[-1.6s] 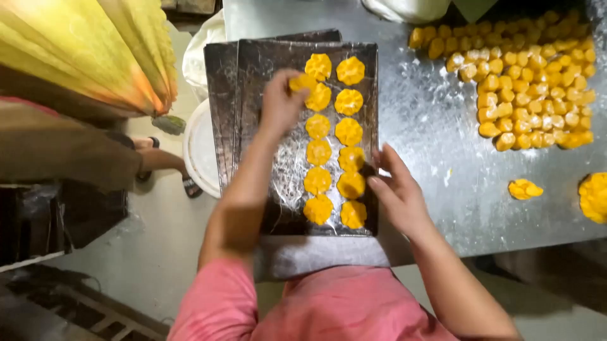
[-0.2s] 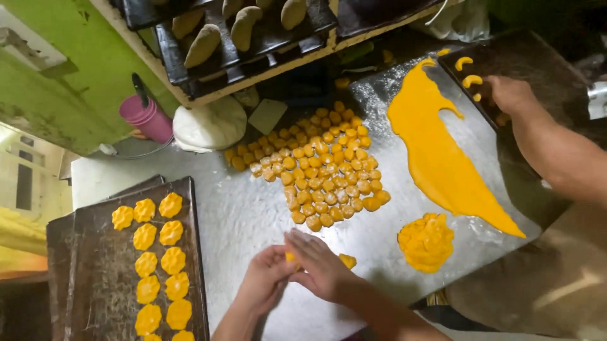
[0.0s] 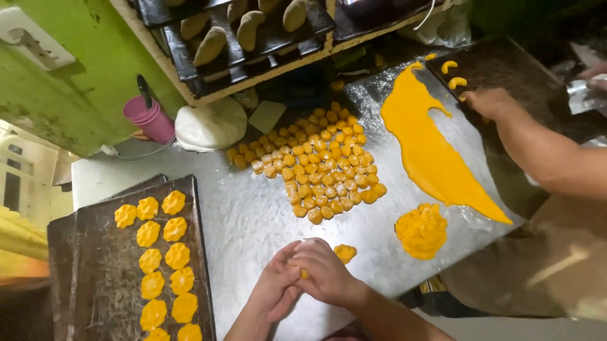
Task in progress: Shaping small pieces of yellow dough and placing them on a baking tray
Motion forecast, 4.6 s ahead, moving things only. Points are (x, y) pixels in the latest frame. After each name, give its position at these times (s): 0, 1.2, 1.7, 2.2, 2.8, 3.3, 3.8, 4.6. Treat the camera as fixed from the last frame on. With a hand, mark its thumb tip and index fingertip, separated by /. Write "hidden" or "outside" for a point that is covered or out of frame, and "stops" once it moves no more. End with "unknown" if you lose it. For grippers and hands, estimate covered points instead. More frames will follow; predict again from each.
yellow dough piece: (304, 274) outside outside outside outside outside outside (167, 322)
left hand: (297, 272)/(302, 243) outside outside outside outside outside outside (181, 322)/(169, 307)
right hand: (292, 279)/(290, 265) outside outside outside outside outside outside (194, 337)/(190, 297)

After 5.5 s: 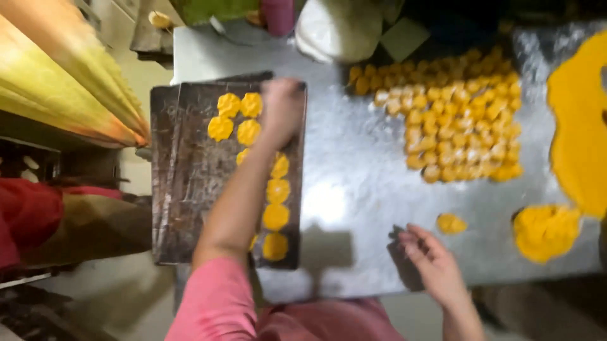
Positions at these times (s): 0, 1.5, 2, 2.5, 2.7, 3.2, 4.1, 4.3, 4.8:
yellow dough piece: hidden (365, 251) (353, 285) (339, 326) outside outside outside outside outside
left hand: (293, 97)/(301, 95) (360, 238)/(361, 199) (348, 249)/(343, 217) (362, 306)/(340, 252) (356, 312)/(339, 289) (354, 324)/(344, 303) outside outside outside/(353, 326)

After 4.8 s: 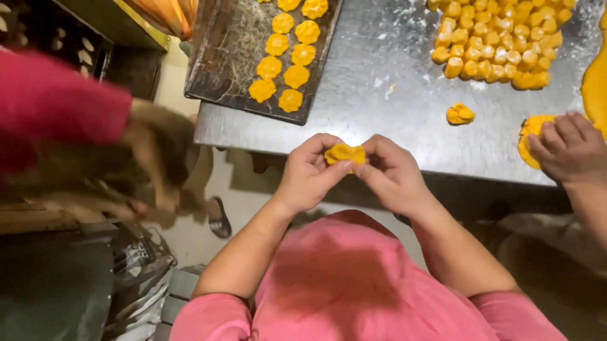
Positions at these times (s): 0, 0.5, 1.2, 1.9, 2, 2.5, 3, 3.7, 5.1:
yellow dough piece: (345, 154) (363, 143) (308, 77) (258, 10) (261, 11) (256, 13) stops
yellow dough piece: hidden hidden hidden hidden hidden hidden (425, 41) (369, 122) (359, 142)
left hand: (350, 164)/(345, 147) (366, 152)/(360, 128) (315, 94)/(316, 78) (263, 21)/(259, 2) (264, 24)/(260, 4) outside (428, 46)/(423, 28) (369, 127)/(381, 106) (362, 155)/(359, 134)
right hand: (357, 167)/(356, 160) (372, 149)/(373, 145) (327, 88)/(326, 80) (322, 94)/(334, 80) (345, 110)/(353, 97) (440, 128)/(440, 117) (450, 95)/(445, 84) (371, 133)/(373, 129) (371, 152)/(369, 143)

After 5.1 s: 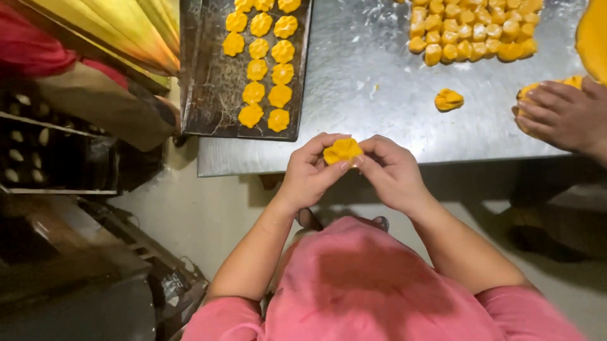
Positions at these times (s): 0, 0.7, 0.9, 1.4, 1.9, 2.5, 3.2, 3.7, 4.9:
yellow dough piece: (342, 152) (276, 145) (276, 137) (305, 128) (305, 126) (232, 70) stops
left hand: (348, 163)/(342, 143) (281, 153)/(281, 134) (282, 148)/(285, 128) (312, 139)/(311, 124) (312, 136)/(305, 121) (231, 74)/(225, 60) (375, 2)/outside (382, 3)/outside (345, 175)/(348, 141)
right hand: (356, 159)/(353, 151) (282, 158)/(287, 150) (291, 148)/(294, 131) (321, 136)/(320, 123) (314, 134)/(316, 131) (317, 119)/(321, 92) (411, 120)/(403, 110) (466, 64)/(460, 52) (325, 171)/(326, 162)

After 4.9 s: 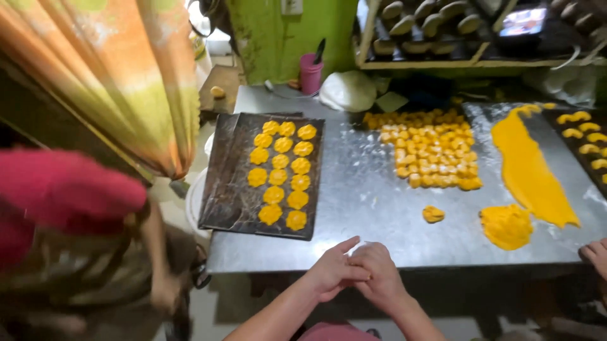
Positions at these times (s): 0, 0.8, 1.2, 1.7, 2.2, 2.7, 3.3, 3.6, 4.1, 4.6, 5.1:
yellow dough piece: hidden (407, 284) (367, 251) (337, 238) (355, 232) (356, 241) (313, 261) (291, 268) (309, 252) (316, 240) (279, 223)
left hand: (367, 274)/(361, 243) (406, 291)/(398, 250) (377, 260)/(367, 231) (339, 246)/(340, 228) (359, 238)/(359, 220) (363, 249)/(356, 230) (316, 270)/(313, 251) (292, 277)/(291, 258) (313, 260)/(311, 247) (323, 246)/(313, 233) (284, 231)/(274, 220)
right hand: (349, 270)/(349, 261) (395, 299)/(394, 281) (359, 269)/(368, 240) (341, 246)/(344, 241) (365, 235)/(364, 234) (368, 243)/(362, 237) (324, 266)/(321, 268) (299, 278)/(299, 273) (322, 256)/(323, 258) (331, 243)/(325, 236) (287, 228)/(287, 223)

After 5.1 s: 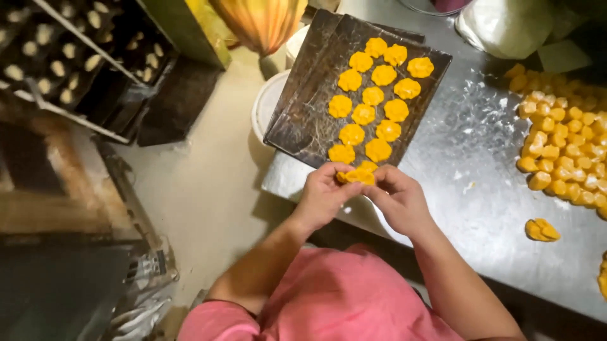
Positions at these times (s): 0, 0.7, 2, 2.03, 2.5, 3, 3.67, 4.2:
yellow dough piece: (357, 176) (324, 124) stops
yellow dough piece: hidden hidden (516, 210) (517, 227) (487, 235) (452, 245) (479, 219) (430, 212)
left hand: (359, 186)/(351, 169) (319, 126)/(321, 113) (516, 221)/(517, 202) (518, 239)/(520, 213) (439, 286)/(452, 239) (454, 260)/(457, 235) (474, 223)/(473, 201) (427, 223)/(439, 202)
right hand: (365, 186)/(367, 181) (419, 228)/(426, 210) (507, 248)/(545, 226) (502, 247)/(550, 224) (423, 272)/(432, 268) (453, 279)/(472, 254) (488, 234)/(488, 222) (439, 222)/(437, 218)

